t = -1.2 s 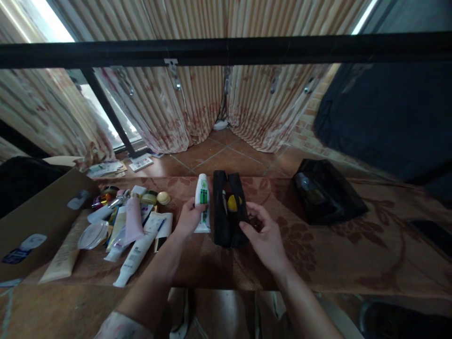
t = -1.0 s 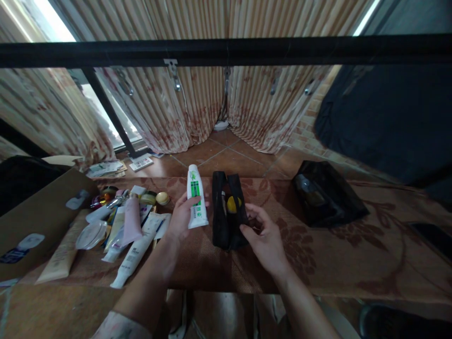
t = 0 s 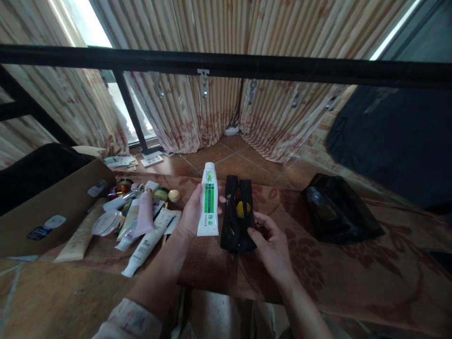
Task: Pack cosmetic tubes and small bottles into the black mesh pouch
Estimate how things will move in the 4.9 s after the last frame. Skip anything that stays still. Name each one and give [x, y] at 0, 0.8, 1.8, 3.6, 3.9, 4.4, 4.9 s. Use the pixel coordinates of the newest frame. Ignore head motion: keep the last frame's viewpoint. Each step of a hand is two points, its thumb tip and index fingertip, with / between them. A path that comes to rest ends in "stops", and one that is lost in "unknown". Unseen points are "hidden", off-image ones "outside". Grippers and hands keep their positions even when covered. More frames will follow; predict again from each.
white and green toothpaste tube: [208, 200] [207, 203] [208, 221] [194, 227] stops
white tube with purple logo: [127, 239] [127, 239] [127, 239] [136, 220] [124, 200] [165, 241] [164, 243]
left hand: [203, 184]/[221, 188] [205, 191]/[216, 196] [210, 204]/[216, 216] [139, 231]/[142, 220] [120, 214]/[123, 207] [173, 241]/[174, 247] [166, 240]/[152, 248]

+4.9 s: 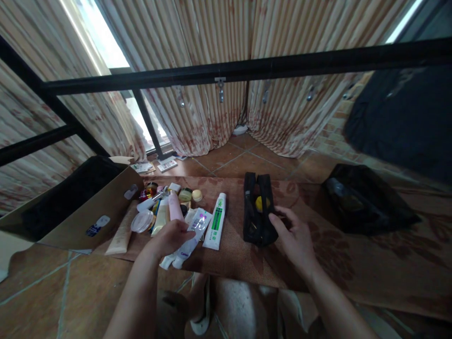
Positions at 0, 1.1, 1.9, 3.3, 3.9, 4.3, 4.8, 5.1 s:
white tube with purple logo: [194, 235] hidden [232, 209] hidden [230, 206] stops
slim white cream tube: [169, 259] hidden hidden hidden [225, 230] [234, 202] [234, 218] [225, 228]

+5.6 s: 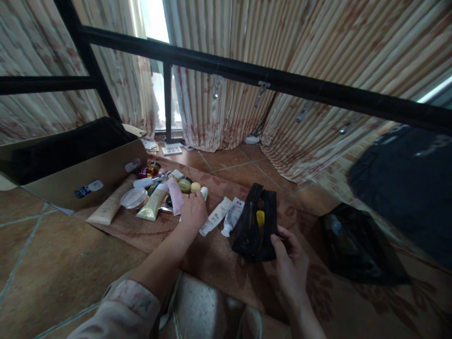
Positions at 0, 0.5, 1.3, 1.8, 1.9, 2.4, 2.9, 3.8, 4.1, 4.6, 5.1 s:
white and green toothpaste tube: [203, 194] [215, 207] [232, 219] [233, 221] [233, 221] [234, 221] [239, 224] [226, 225] [241, 219] [253, 219] [259, 222]
left hand: [202, 206]/[200, 198] [223, 200]/[221, 198] [237, 206]/[240, 207] [237, 209]/[242, 207] [237, 209]/[242, 207] [238, 209]/[243, 206] [248, 211]/[252, 207] [232, 209]/[230, 205] [248, 206]/[241, 211] [253, 211]/[246, 217] [244, 223]/[249, 224]
right hand: [275, 235]/[275, 227] [274, 235]/[274, 227] [274, 235]/[274, 227] [274, 235]/[274, 227] [274, 234]/[274, 227] [273, 234]/[273, 227] [272, 234]/[272, 227] [266, 237]/[264, 229] [264, 238]/[262, 231] [269, 238]/[266, 231] [278, 237]/[275, 230]

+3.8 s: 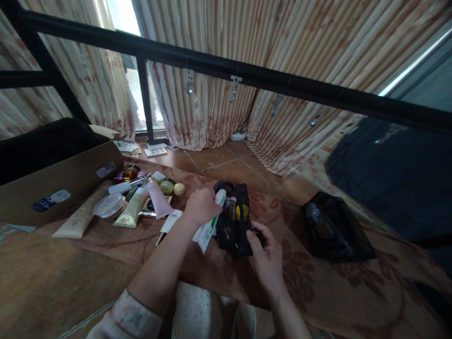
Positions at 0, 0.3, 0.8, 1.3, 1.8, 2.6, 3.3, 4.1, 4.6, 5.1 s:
white and green toothpaste tube: [210, 224] [225, 217] [238, 215] [244, 218] [238, 219] [245, 214] stops
slim white cream tube: [198, 234] [198, 234] [198, 234] [198, 234] [198, 234] [206, 218] [206, 201] [220, 205] [215, 203] [198, 202]
black mesh pouch: [234, 219] [237, 220] [237, 220] [241, 219] stops
left hand: [217, 208]/[215, 204] [232, 203]/[225, 209] [236, 208]/[230, 214] [228, 221]/[234, 221] [231, 233]/[225, 229] [211, 212]/[210, 204] [206, 216]/[202, 211] [221, 203]/[226, 207] [218, 200]/[222, 205] [200, 194]/[200, 200]
right hand: [250, 233]/[249, 224] [248, 233]/[247, 226] [252, 232]/[250, 226] [261, 230]/[258, 224] [260, 230]/[257, 223] [260, 227]/[261, 220] stops

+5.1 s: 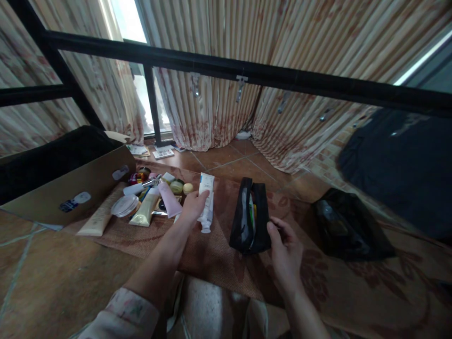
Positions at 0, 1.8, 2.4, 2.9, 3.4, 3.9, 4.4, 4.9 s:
slim white cream tube: [207, 201] hidden [221, 198] [227, 202] stops
black mesh pouch: [250, 217] [242, 212] [252, 217] stops
right hand: [271, 224]/[270, 218] [237, 231]/[243, 215] [267, 225]/[271, 214] [266, 223]/[267, 215] stops

